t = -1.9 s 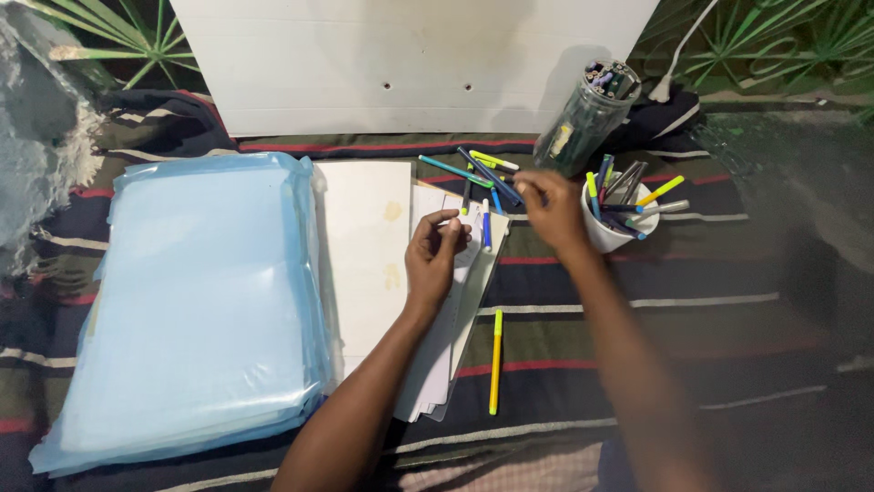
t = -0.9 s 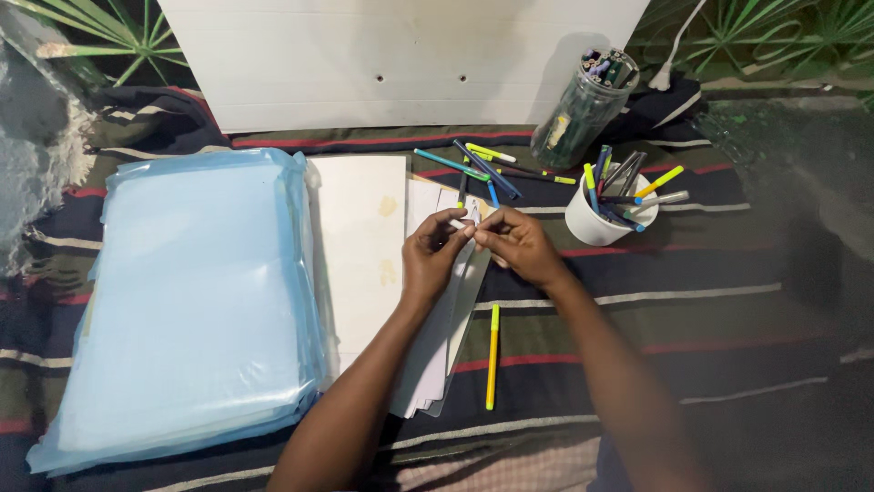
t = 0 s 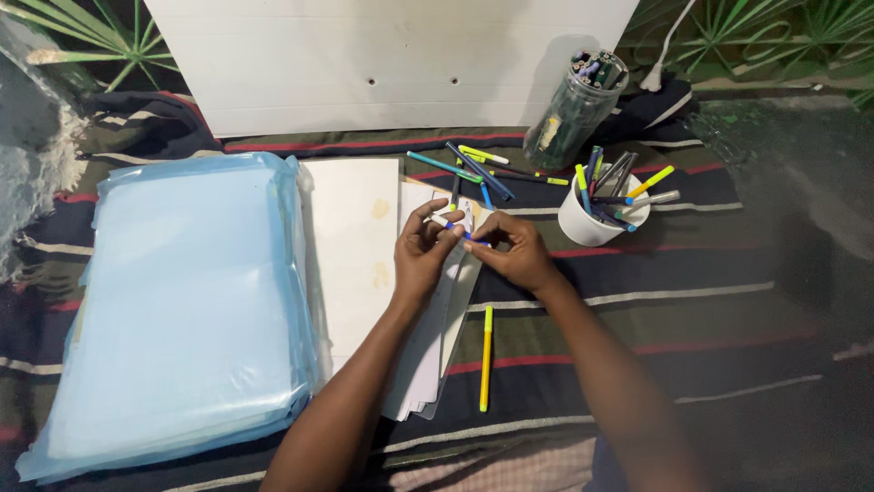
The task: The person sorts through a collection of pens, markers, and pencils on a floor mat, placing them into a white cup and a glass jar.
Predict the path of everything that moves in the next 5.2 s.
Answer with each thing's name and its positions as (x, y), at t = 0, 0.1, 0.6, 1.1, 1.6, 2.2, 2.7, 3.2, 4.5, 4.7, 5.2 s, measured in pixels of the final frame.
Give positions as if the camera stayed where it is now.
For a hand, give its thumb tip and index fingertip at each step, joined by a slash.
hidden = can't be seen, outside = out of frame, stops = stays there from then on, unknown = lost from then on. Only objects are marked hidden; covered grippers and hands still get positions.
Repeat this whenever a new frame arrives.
short dark blue marker with white cap: (460, 231) (462, 231) (587, 184) (629, 178) (636, 202) stops
yellow pen with neon cap: (486, 358) (486, 358) (486, 358) (486, 358) (486, 358) (494, 259) (524, 214) (520, 218) (509, 216) (527, 213) (650, 178)
left hand: (456, 228)/(446, 203) (462, 233)/(453, 205) (470, 234)/(467, 203) (473, 236)/(468, 206) (469, 232)/(464, 203) (482, 245)/(481, 213) (490, 260)/(493, 245) (489, 260)/(484, 247) (491, 253)/(493, 244) (482, 246)/(495, 241) (485, 245)/(494, 233)
right hand: (469, 248)/(480, 241) (467, 249)/(480, 245) (580, 188)/(600, 160) (630, 174)/(647, 157) (499, 278)/(495, 273) (502, 233)/(503, 228) (533, 197)/(550, 162) (539, 196)/(555, 176) (507, 218)/(533, 172) (542, 201)/(563, 170) (694, 164)/(701, 156)

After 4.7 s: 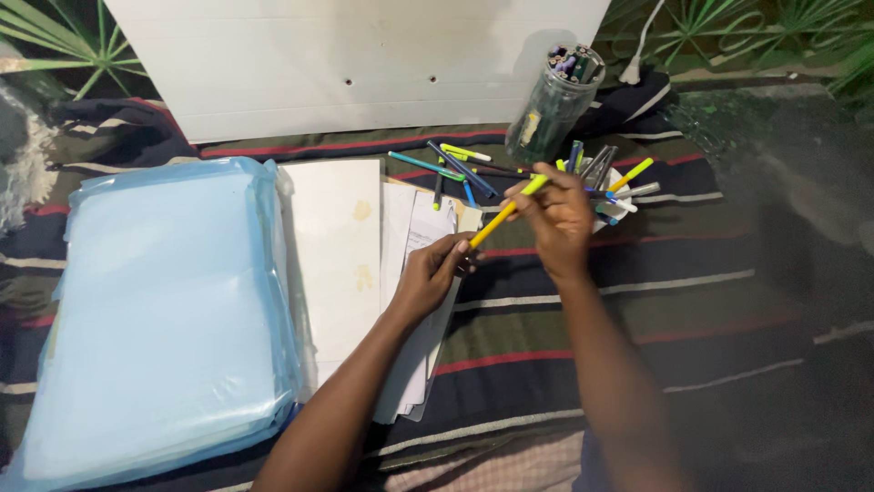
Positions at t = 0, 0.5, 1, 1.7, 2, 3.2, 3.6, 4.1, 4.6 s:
yellow pen with neon cap: (508, 210) (628, 172) (641, 175) (617, 182) stops
short light blue marker with white cap: (470, 194) (470, 194) (470, 194) (470, 194) (470, 194) (470, 194) (468, 191) (492, 198) (457, 232)
left hand: (465, 245)/(478, 239) (468, 243)/(477, 231) (467, 244)/(476, 230) (457, 237)/(465, 224) (455, 234)/(463, 223) (396, 215)/(401, 197) (394, 214)/(400, 199) (404, 217)/(410, 203) (451, 236)/(454, 221)
right hand: (522, 198)/(542, 167) (670, 157)/(676, 149) (682, 160)/(690, 150) (636, 170)/(647, 166) (615, 200)/(629, 189) (512, 210)/(506, 193) (484, 224)/(468, 202) (496, 211)/(493, 205) (461, 240)/(460, 234)

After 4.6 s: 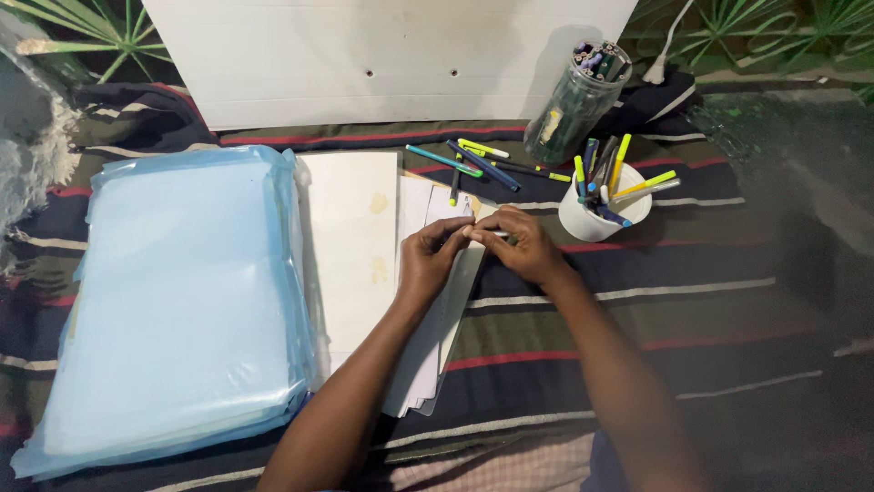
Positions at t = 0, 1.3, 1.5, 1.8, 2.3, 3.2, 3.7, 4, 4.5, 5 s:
short light blue marker with white cap: (472, 228) (484, 224) (484, 229) (481, 235) (659, 173) (634, 189) stops
teal pen with green cap: (444, 160) (444, 160) (444, 160) (444, 160) (444, 160) (434, 159) (455, 173) (485, 208) (502, 188) (502, 201)
left hand: (467, 232)/(469, 217) (472, 236)/(478, 217) (473, 239)/(478, 221) (479, 242)/(480, 227) (485, 248)/(477, 215) (411, 208)/(415, 194) (421, 208)/(413, 188) (435, 210)/(431, 190) (468, 233)/(464, 223) (479, 242)/(468, 237)
right hand: (476, 236)/(476, 231) (497, 222)/(491, 217) (493, 226)/(490, 224) (488, 237)/(490, 228) (666, 159)/(671, 163) (461, 198)/(455, 177) (490, 185)/(485, 174) (528, 188)/(525, 180) (490, 201)/(519, 152) (501, 193)/(524, 154)

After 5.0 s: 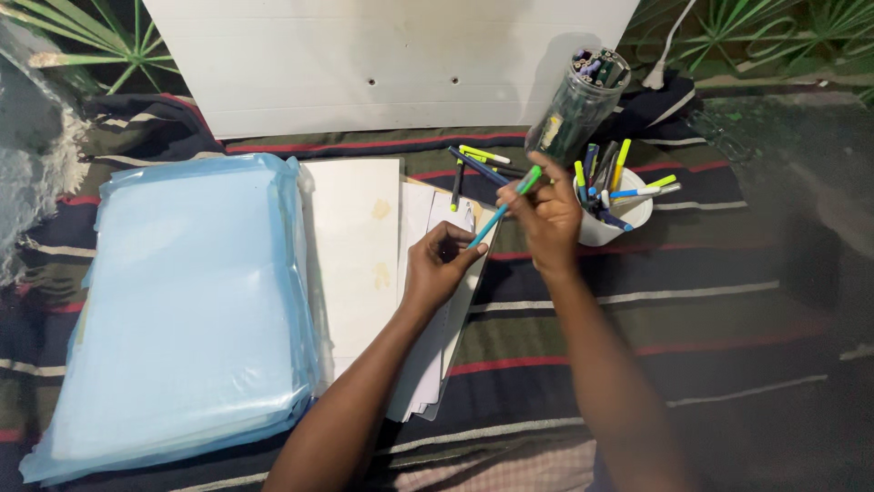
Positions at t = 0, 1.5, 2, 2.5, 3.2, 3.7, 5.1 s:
teal pen with green cap: (505, 206) (425, 216) (465, 192) (548, 206) (650, 205) stops
dark navy pen: (521, 175) (521, 175) (521, 175) (521, 175) (521, 175) (514, 173) (519, 207)
black pen with neon yellow ends: (536, 175) (536, 175) (536, 175) (536, 175) (536, 175) hidden (510, 205)
white pen with neon yellow cap: (485, 153) (485, 153) (485, 153) (485, 153) (485, 153) (485, 153) (500, 188)
left hand: (482, 247)/(471, 242) (409, 208)/(403, 184) (455, 227)/(463, 205) (489, 247)/(499, 236) (464, 231)/(476, 227) (433, 219)/(437, 203) (442, 220)/(437, 197)
right hand: (504, 199)/(526, 159) (476, 233)/(457, 221) (474, 241)/(477, 222) (562, 190)/(599, 161) (696, 162)/(695, 168) (528, 180)/(526, 168) (500, 199)/(498, 182)

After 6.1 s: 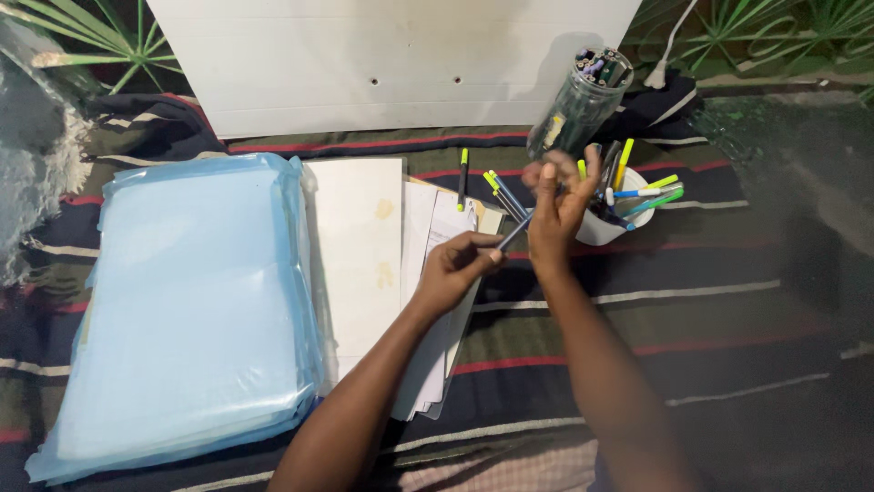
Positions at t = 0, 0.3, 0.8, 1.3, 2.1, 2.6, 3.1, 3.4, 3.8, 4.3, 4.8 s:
dark navy pen: (520, 227) (489, 209) (442, 212) (383, 216) (433, 217) (558, 186) (660, 177) (658, 176) (647, 183) (640, 183) (640, 183)
steel blue pen: (511, 195) (511, 195) (511, 195) (511, 195) (511, 195) (511, 195) (511, 195) (511, 195) (511, 195) (522, 195) (472, 204)
left hand: (491, 252)/(498, 240) (470, 231)/(479, 201) (436, 220)/(466, 198) (339, 209)/(380, 215) (405, 203)/(427, 185) (431, 208)/(446, 201) (386, 207)/(457, 190) unknown
right hand: (543, 171)/(571, 150) (514, 191)/(510, 171) (441, 240)/(466, 182) (437, 245)/(419, 231) (447, 241)/(458, 227) (569, 175)/(589, 143) (705, 152)/(712, 140) (698, 156)/(698, 145) (678, 159)/(684, 148) (522, 199)/(519, 184) (492, 219)/(478, 202)

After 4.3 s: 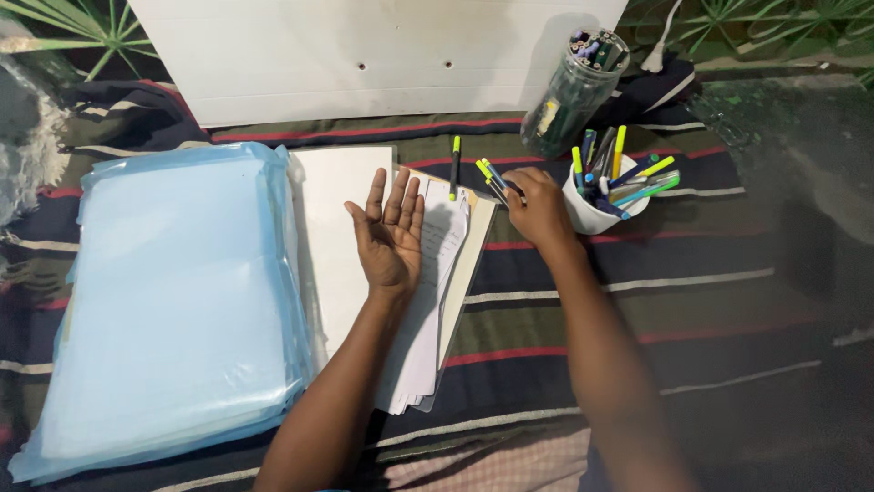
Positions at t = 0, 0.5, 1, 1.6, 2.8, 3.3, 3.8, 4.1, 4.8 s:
steel blue pen: (503, 183) (456, 194) (452, 225) (452, 203) (490, 198) (507, 188) (630, 185) (619, 187) (619, 187)
left hand: (343, 206)/(382, 171) (443, 218)/(423, 179) (454, 224)/(453, 214) (410, 203)/(422, 195) (466, 234)/(455, 230) (464, 234)/(465, 221) (454, 229)/(454, 207) (444, 215)/(443, 199) (424, 204)/(426, 188)
right hand: (509, 189)/(505, 173) (479, 209)/(464, 193) (463, 235)/(458, 227) (502, 186)/(503, 173) (525, 168)/(524, 159) (501, 187)/(500, 173) (646, 153)/(664, 138) (669, 144)/(677, 139) (483, 184)/(481, 177)

